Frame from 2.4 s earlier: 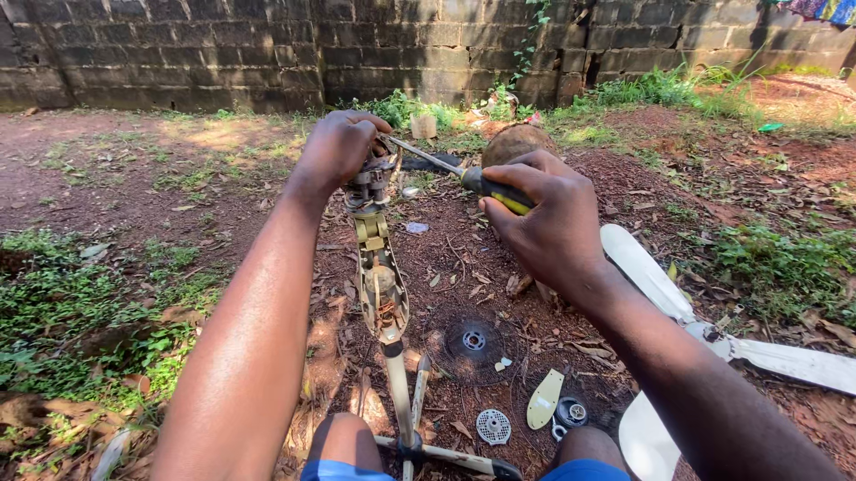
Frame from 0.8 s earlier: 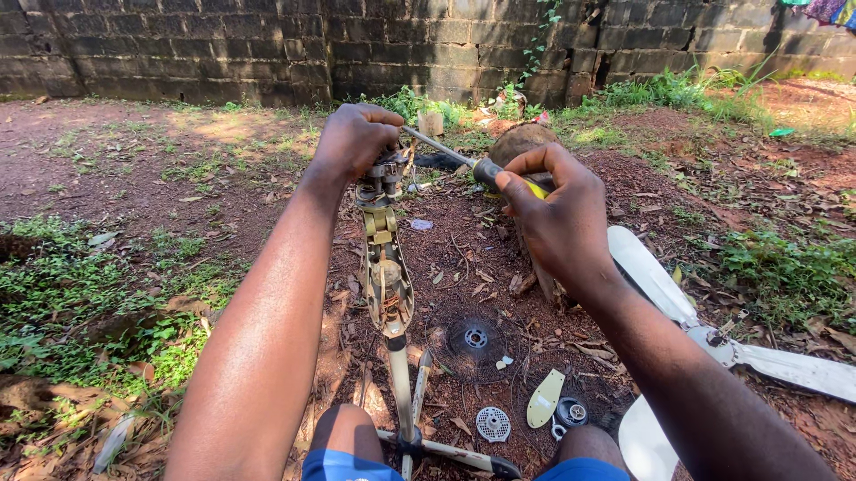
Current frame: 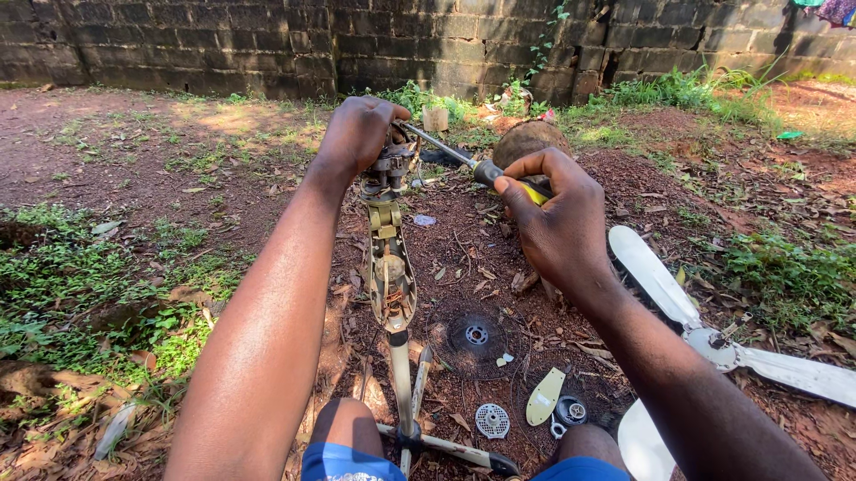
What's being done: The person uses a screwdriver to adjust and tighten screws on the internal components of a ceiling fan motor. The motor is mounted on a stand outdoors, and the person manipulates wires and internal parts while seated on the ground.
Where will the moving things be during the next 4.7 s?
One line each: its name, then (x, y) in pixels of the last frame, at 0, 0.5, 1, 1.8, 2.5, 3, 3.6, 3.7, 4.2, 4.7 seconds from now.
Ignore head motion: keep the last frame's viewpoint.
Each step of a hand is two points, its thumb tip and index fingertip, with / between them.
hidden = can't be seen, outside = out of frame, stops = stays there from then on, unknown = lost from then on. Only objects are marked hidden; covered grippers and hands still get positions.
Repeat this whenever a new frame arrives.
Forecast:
black and yellow screwdriver: (487, 172) (452, 190) (472, 161) (466, 139) (465, 111) (461, 134) (465, 132) (464, 130) (466, 124) (461, 136)
right hand: (502, 184)/(516, 182) (455, 227)/(462, 210) (491, 173)/(504, 143) (497, 136)/(523, 110) (503, 73)/(524, 51) (483, 130)/(515, 97) (489, 127)/(514, 97) (461, 129)/(505, 66) (496, 116)/(521, 84) (452, 146)/(479, 81)

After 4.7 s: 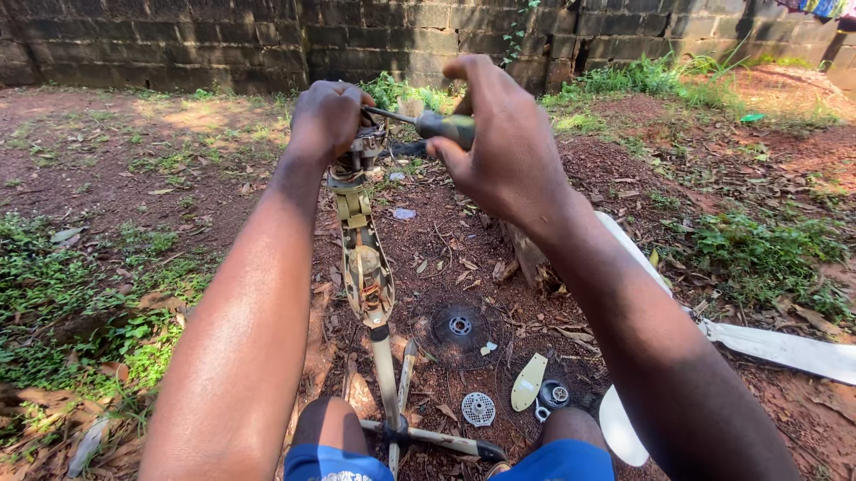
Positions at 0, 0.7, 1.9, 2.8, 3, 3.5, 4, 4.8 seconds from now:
black and yellow screwdriver: (429, 124) (427, 120) (433, 133) (432, 134) (431, 138) (443, 151) (448, 161) (447, 132)
left hand: (349, 88)/(370, 105) (354, 88)/(373, 102) (357, 84)/(376, 110) (334, 103)/(350, 92) (331, 105)/(345, 84) (353, 124)/(349, 86) (353, 121)/(350, 85) (358, 120)/(343, 88)
right hand: (421, 135)/(446, 67) (439, 159)/(446, 119) (440, 148)/(439, 135) (448, 162)/(443, 130) (455, 167)/(439, 134) (456, 178)/(447, 150) (461, 183)/(461, 155) (497, 128)/(508, 102)

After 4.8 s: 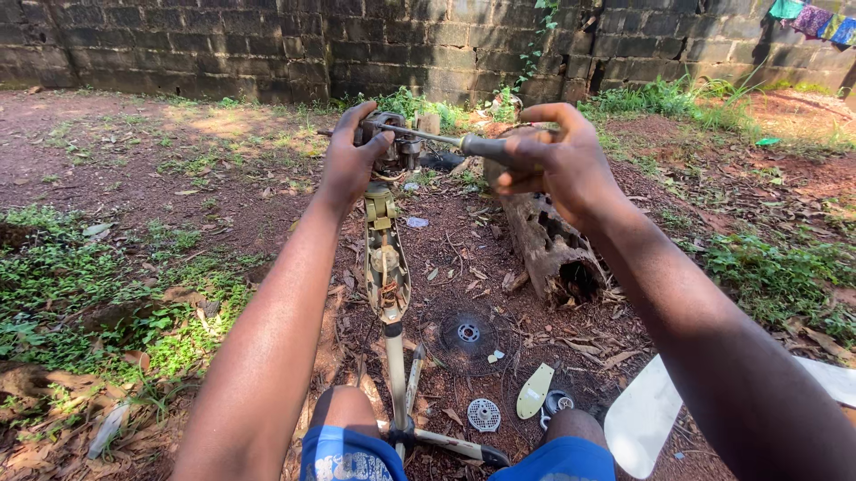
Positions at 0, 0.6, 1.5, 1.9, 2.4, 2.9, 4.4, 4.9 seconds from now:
black and yellow screwdriver: (473, 144) (500, 131) (501, 118) (495, 118) (492, 134) (475, 139) (471, 149) (471, 147)
left hand: (391, 132)/(378, 103) (416, 140)/(382, 110) (414, 133)/(377, 103) (413, 134)/(376, 103) (399, 134)/(370, 105) (347, 94)/(357, 107) (347, 104)/(368, 110) (349, 103)/(368, 108)
right hand: (520, 142)/(530, 119) (548, 110)/(559, 103) (542, 89)/(546, 97) (524, 120)/(540, 98) (517, 143)/(522, 133) (489, 155)/(479, 141) (484, 154)/(482, 143) (479, 147)/(478, 143)

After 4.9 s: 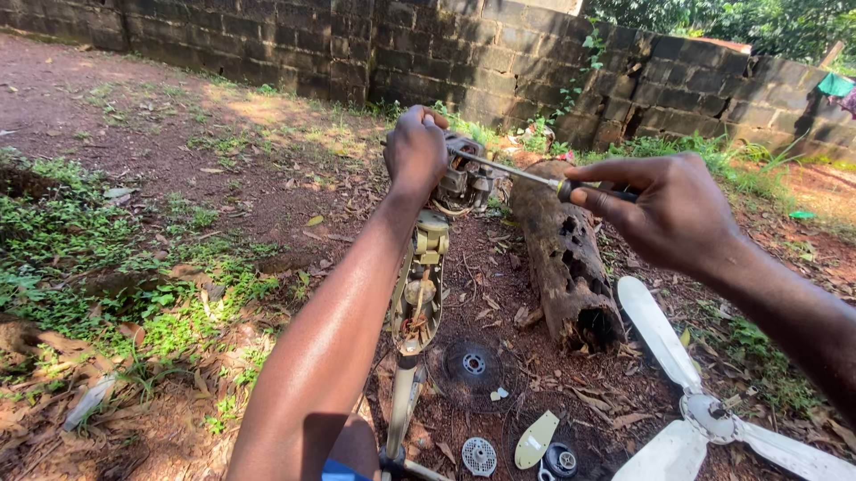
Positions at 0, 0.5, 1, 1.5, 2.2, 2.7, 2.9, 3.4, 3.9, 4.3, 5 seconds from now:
black and yellow screwdriver: (566, 190) (571, 199) (568, 254) (549, 247) (548, 250) (550, 235) (535, 230) (517, 237) (529, 233) (566, 228) (558, 216)
left hand: (425, 118)/(442, 126) (427, 111)/(435, 121) (451, 210)/(397, 170) (459, 205)/(401, 165) (457, 207)/(402, 166) (429, 238)/(416, 228) (502, 246)/(511, 233) (478, 225)/(488, 236) (433, 193)/(410, 149) (463, 195)/(416, 158) (450, 196)/(402, 159)
right hand: (578, 192)/(572, 186) (574, 208)/(573, 177) (591, 276)/(584, 243) (566, 273)/(564, 239) (566, 272)/(560, 240) (583, 263)/(586, 230) (592, 230)/(584, 225) (555, 283)/(566, 243) (567, 253)/(584, 232) (626, 218)/(624, 208) (605, 209)/(605, 201)

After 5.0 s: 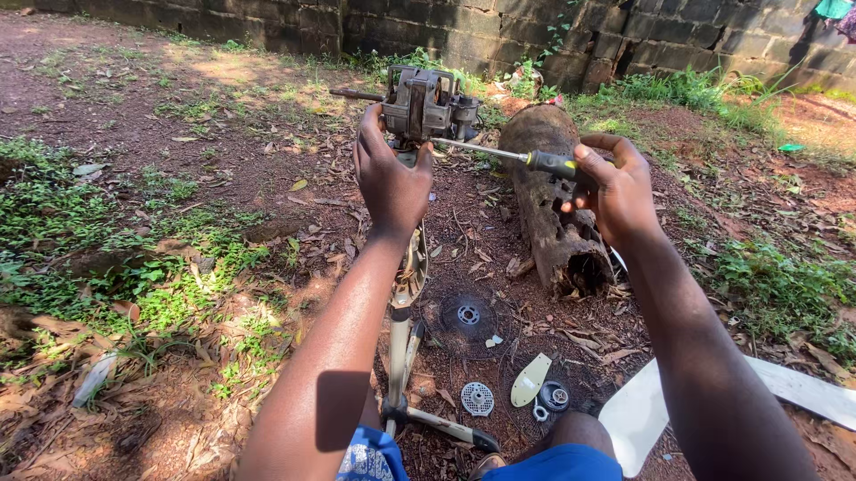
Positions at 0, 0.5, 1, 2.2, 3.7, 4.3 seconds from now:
black and yellow screwdriver: (536, 160) (540, 162) (538, 156) (570, 162) (484, 378) (480, 382)
metal fan motor on a stand: (423, 104) (423, 107) (419, 102) (427, 96) (392, 110) (381, 114)
left hand: (427, 146)/(375, 109) (429, 148)/(377, 100) (430, 137)/(376, 96) (419, 132)/(375, 90) (364, 55)/(371, 63) (394, 70)/(363, 74)
right hand: (582, 149)/(583, 141) (559, 182)/(558, 155) (547, 172)/(552, 151) (572, 184)/(576, 150) (464, 388)/(465, 397) (460, 387)/(465, 396)

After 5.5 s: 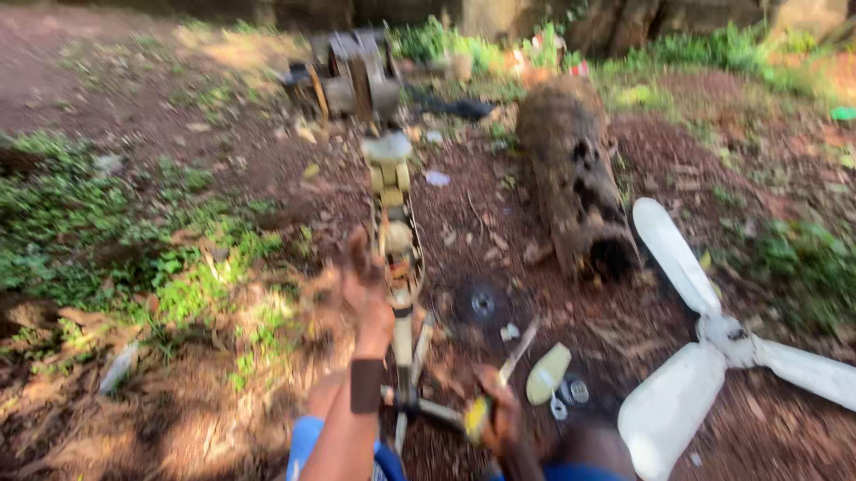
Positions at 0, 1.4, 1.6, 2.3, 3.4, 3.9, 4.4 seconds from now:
black and yellow screwdriver: (496, 389) (457, 367) (462, 367) (464, 371) hidden (461, 348) (491, 167)
metal fan motor on a stand: (350, 77) (350, 77) (350, 77) (350, 77) (350, 77) (382, 51) (415, 73)
left hand: (381, 255)/(356, 227) (379, 222)/(370, 210) (378, 225)/(372, 208) (394, 248)/(382, 249) (358, 174)/(350, 165) (392, 111)/(336, 80) (411, 125)/(389, 90)
right hand: (484, 377)/(476, 359) (440, 375)/(433, 374) (442, 374)/(435, 373) (446, 373)/(441, 371) unknown

